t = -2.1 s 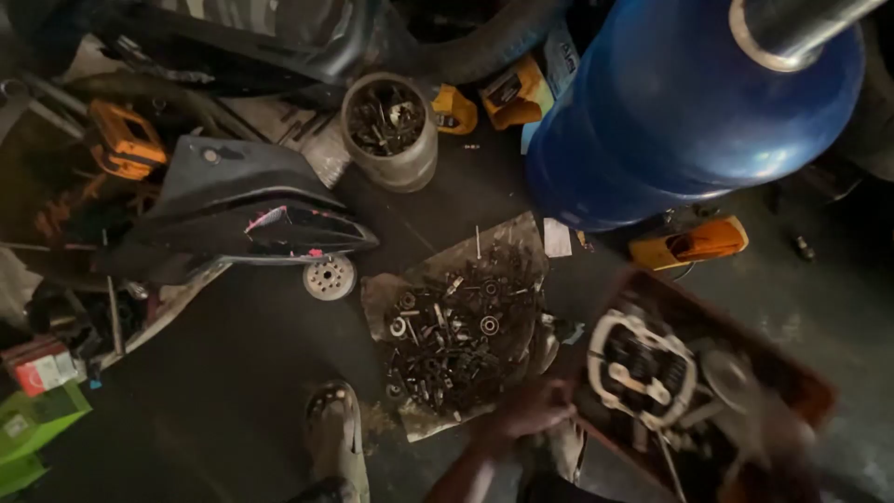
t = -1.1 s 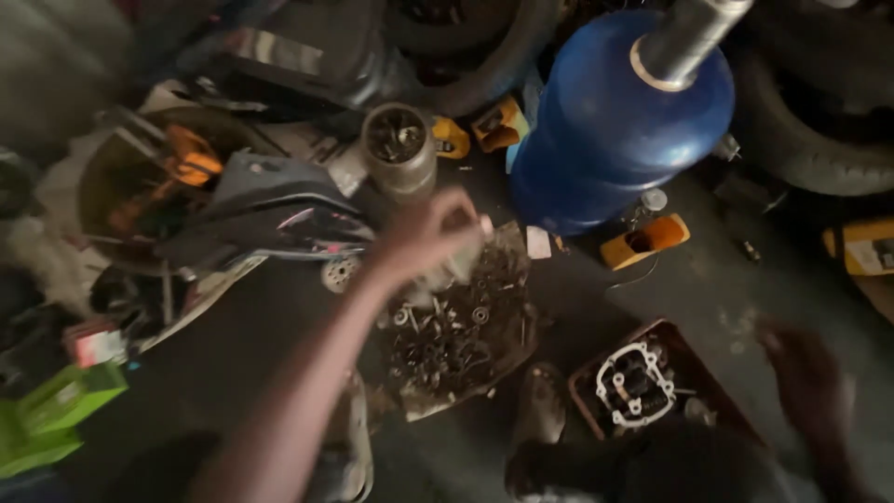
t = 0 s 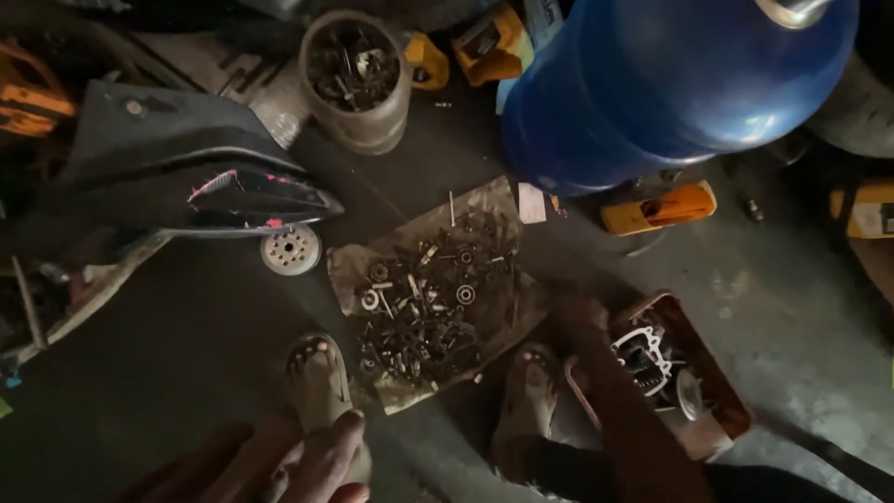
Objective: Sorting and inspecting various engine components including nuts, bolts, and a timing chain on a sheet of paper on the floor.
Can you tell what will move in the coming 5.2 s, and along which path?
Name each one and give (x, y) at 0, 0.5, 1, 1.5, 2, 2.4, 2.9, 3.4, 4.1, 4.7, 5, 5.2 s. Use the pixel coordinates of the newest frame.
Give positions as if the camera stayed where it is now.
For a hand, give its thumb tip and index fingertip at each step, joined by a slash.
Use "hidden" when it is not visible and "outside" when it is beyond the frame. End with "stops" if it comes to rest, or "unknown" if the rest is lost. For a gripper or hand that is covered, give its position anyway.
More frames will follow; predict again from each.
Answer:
crumpled dirty rag: hidden hidden hidden (406, 295) (446, 339) (429, 332) (258, 357) (262, 374) stops
oil-stained paper sheet: (433, 295) (438, 310) (452, 304) (471, 308) (464, 302) stops
left hand: (350, 492)/(340, 429) (348, 465)/(341, 401) (355, 444)/(350, 390) (413, 270)/(406, 267) (450, 314)/(445, 322) (436, 326)/(434, 315) (300, 332)/(289, 327) (357, 316)/(345, 317) (377, 278)/(365, 268) (381, 284)/(374, 272) (400, 305)/(390, 284) (397, 294)/(390, 284)
right hand: (554, 307)/(561, 281) (526, 313)/(534, 295) (576, 320)/(580, 313) (560, 268)/(568, 254) (471, 230)/(482, 224) (485, 246)/(485, 243) (476, 226)/(483, 212) (459, 220)/(480, 214) (414, 271)/(394, 253) (430, 308)/(422, 304) (481, 222)/(463, 203) (431, 238)/(416, 224)

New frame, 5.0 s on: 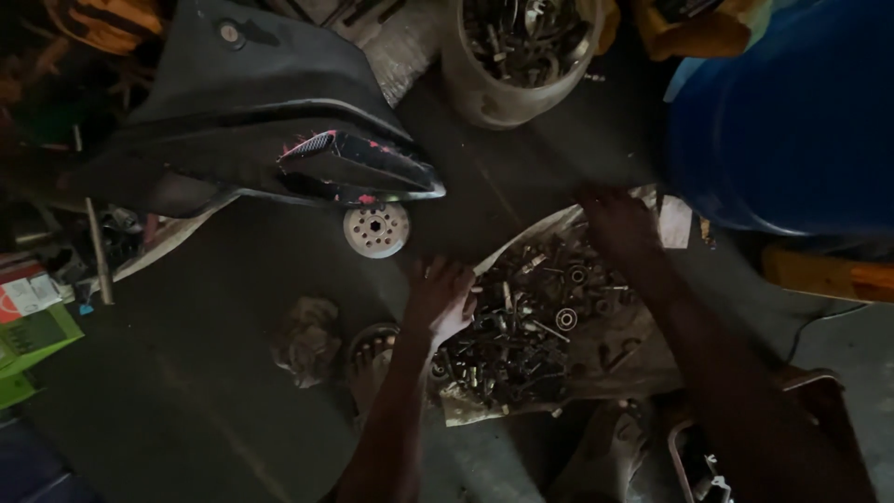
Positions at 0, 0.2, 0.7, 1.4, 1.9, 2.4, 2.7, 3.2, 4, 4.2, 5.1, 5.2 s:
oil-stained paper sheet: (552, 310) (554, 311) (558, 312) (558, 332) (559, 314) (555, 321) (562, 325) (554, 323) (566, 275) (566, 275) (542, 287) (541, 291)
pile of nuts, bolts and bearings: (520, 324) (520, 324) (520, 324) (520, 324) (520, 324) (520, 324) (520, 324) (518, 324) (526, 289) stops
left hand: (471, 297)/(465, 271) (471, 283)/(465, 270) (457, 278)/(456, 269) (454, 295)/(459, 281) (457, 286)/(456, 276) (446, 275)/(438, 260) (445, 269)/(440, 261) (432, 242)/(425, 241) (451, 251)/(442, 226) (436, 307)/(422, 289) (410, 312)/(407, 306) (409, 314)/(405, 317)
right hand: (590, 222)/(573, 193) (524, 225)/(509, 205) (530, 284)/(526, 270) (639, 252)/(633, 238) (583, 136)/(570, 105) (577, 205)/(581, 191) (606, 225)/(599, 185) (635, 214)/(631, 206) (676, 280)/(686, 268) (668, 295)/(673, 283) (652, 295)/(656, 275) (619, 297)/(626, 275)

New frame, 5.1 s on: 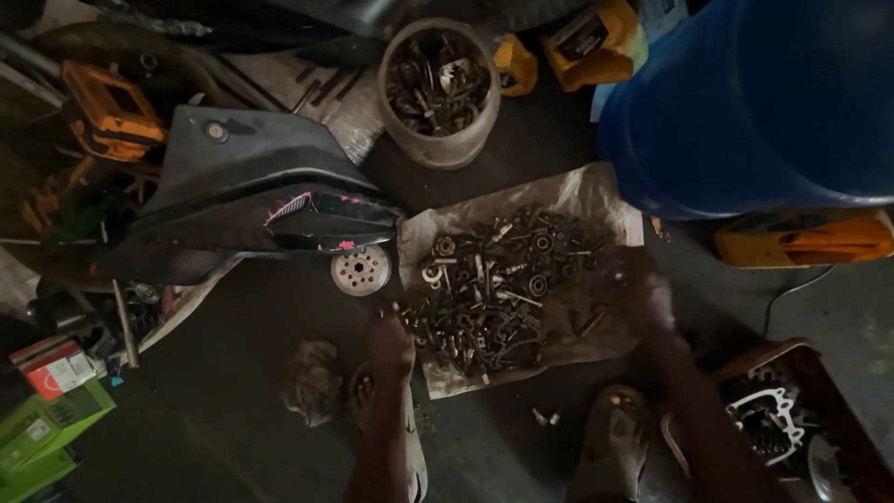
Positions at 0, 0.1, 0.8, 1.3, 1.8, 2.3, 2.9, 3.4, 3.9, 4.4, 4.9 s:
oil-stained paper sheet: (517, 282) (517, 286) (520, 277) (523, 276) (517, 273) (514, 277) (523, 277) (534, 267) (520, 275) (547, 259) (561, 266)
pile of nuts, bolts and bearings: (489, 291) (489, 291) (489, 291) (489, 291) (489, 291) (489, 291) (489, 291) (513, 282) (505, 288) (510, 269) (510, 269)
left hand: (407, 326)/(403, 321) (406, 328)/(403, 332) (433, 337)/(424, 325) (426, 332)/(415, 329) (455, 333)/(453, 330) (432, 358)/(402, 346) (439, 374)/(436, 374) (497, 377)/(495, 370) (459, 383)/(457, 378) (529, 374)/(519, 362) (511, 399)/(503, 388)
right hand: (616, 273)/(617, 255) (583, 279)/(586, 258) (559, 315)/(555, 293) (638, 317)/(645, 305) (596, 297)/(616, 268) (416, 298)/(396, 279) (429, 270)/(423, 265) (493, 245)/(474, 233) (466, 246)/(446, 235) (460, 362)/(451, 354) (450, 370)/(448, 365)

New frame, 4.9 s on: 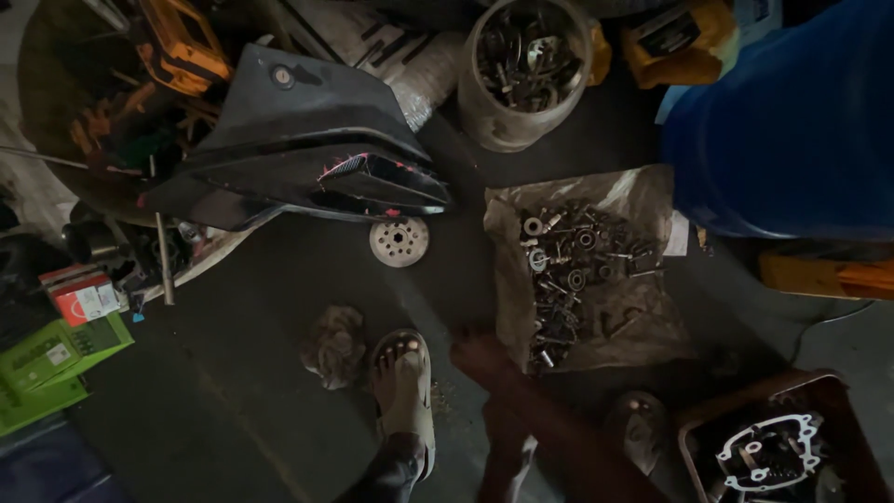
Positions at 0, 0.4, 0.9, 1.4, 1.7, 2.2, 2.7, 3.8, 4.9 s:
oil-stained paper sheet: (587, 271) (561, 271) (549, 265) stops
pile of nuts, bolts and bearings: (576, 272) (576, 272) (561, 262) stops
black motorcycle side panel with pink marks: (304, 144) (304, 144) (304, 144) (304, 144) (304, 144) (298, 136) (268, 122) hidden outside
left hand: (519, 397)/(512, 384) (462, 372)/(435, 364) (476, 369)/(470, 343) (475, 385)/(481, 363) (466, 346)/(458, 333) (335, 177)/(315, 166) (308, 161)/(290, 152) (357, 303)/(359, 232) unknown
right hand: (464, 360)/(463, 355) (527, 306)/(526, 296) (523, 359)/(504, 339) (538, 363)/(508, 342) (543, 352)/(517, 332) (531, 354)/(517, 329) (548, 358)/(519, 323) outside/(757, 47) outside

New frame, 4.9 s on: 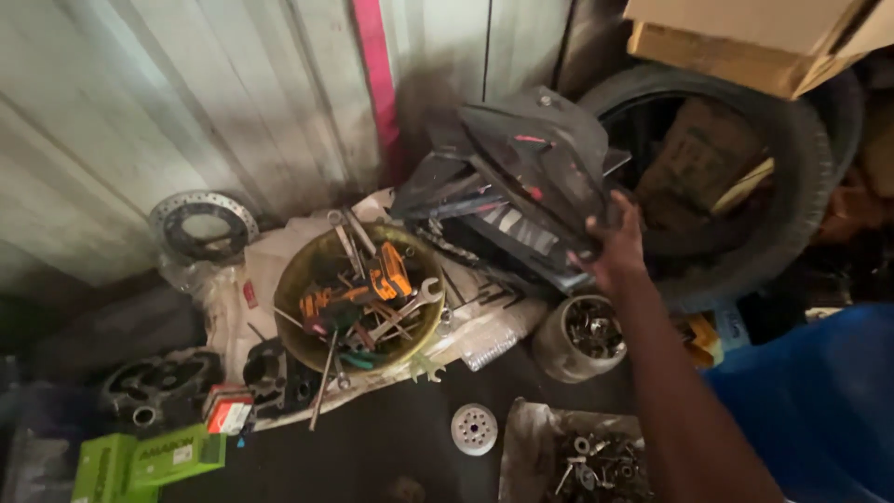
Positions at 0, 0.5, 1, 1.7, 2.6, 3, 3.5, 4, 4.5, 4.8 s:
oil-stained paper sheet: (573, 454) (573, 454) (573, 454) (573, 454) (596, 481) (602, 496) (598, 501) (596, 501) (587, 483) (587, 483)
pile of nuts, bolts and bearings: (598, 467) (598, 467) (598, 467) (598, 467) (600, 476) (596, 493) outside (600, 496) (587, 489) (587, 489)
black motorcycle side panel with pink marks: (531, 165) (535, 128) (540, 148) (540, 148) (540, 148) (540, 148) hidden hidden hidden hidden
right hand: (595, 211)/(612, 192) (616, 188)/(636, 170) (652, 269)/(648, 255) outside/(567, 501) (548, 499)/(546, 467) (565, 479)/(565, 446) (601, 488)/(592, 456) outside/(577, 492) outside outside

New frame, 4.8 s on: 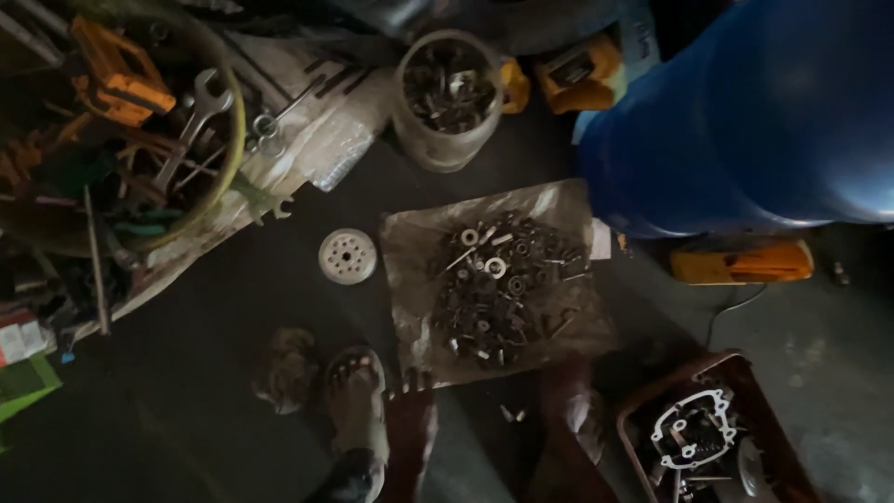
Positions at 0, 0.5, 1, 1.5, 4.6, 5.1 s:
oil-stained paper sheet: (493, 285) (492, 286) (495, 290) (506, 289) (494, 304) (494, 304)
left hand: (427, 397)/(421, 370) (411, 381)/(409, 379) (418, 383)/(412, 370) (426, 358)/(428, 346) outside/(451, 467) unknown
right hand: (547, 365)/(556, 357) (565, 349)/(559, 356) (574, 357)/(572, 379) (585, 358)/(578, 377) (557, 302)/(561, 284) (583, 333)/(585, 303)

